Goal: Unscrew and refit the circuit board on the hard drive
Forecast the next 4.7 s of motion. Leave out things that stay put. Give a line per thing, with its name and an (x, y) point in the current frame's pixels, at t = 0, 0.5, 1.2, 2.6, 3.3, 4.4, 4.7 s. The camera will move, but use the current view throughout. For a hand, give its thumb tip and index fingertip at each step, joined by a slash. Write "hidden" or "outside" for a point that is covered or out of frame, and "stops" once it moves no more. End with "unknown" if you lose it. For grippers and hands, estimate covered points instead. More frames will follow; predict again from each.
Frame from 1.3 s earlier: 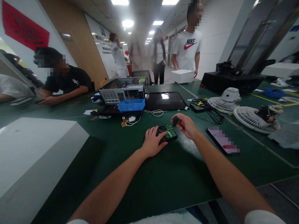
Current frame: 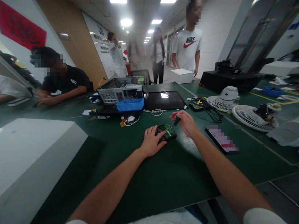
right hand: (177, 114)/(177, 115) (179, 113)/(174, 116) (179, 114)/(175, 119) (178, 114)/(173, 119) (177, 115)/(172, 119) (173, 114)/(174, 116) (172, 118)/(173, 115)

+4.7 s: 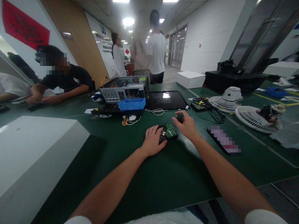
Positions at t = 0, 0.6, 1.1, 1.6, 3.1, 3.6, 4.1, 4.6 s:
green-handled screwdriver: (179, 118) (184, 117) (187, 116) (184, 117) (171, 128) (178, 127) (178, 128) (181, 121)
left hand: (166, 141)/(163, 128) (169, 138)/(161, 127) (146, 128)/(148, 126) (147, 129)/(148, 130) (163, 126)/(165, 125) (165, 137)/(162, 126) (170, 147)/(168, 132) (173, 147)/(166, 131)
right hand: (174, 118)/(175, 115) (180, 114)/(182, 112) (183, 113)/(183, 112) (180, 115)/(179, 114) (166, 127)/(164, 127) (175, 131)/(175, 130) (175, 132)/(175, 131) (177, 121)/(179, 125)

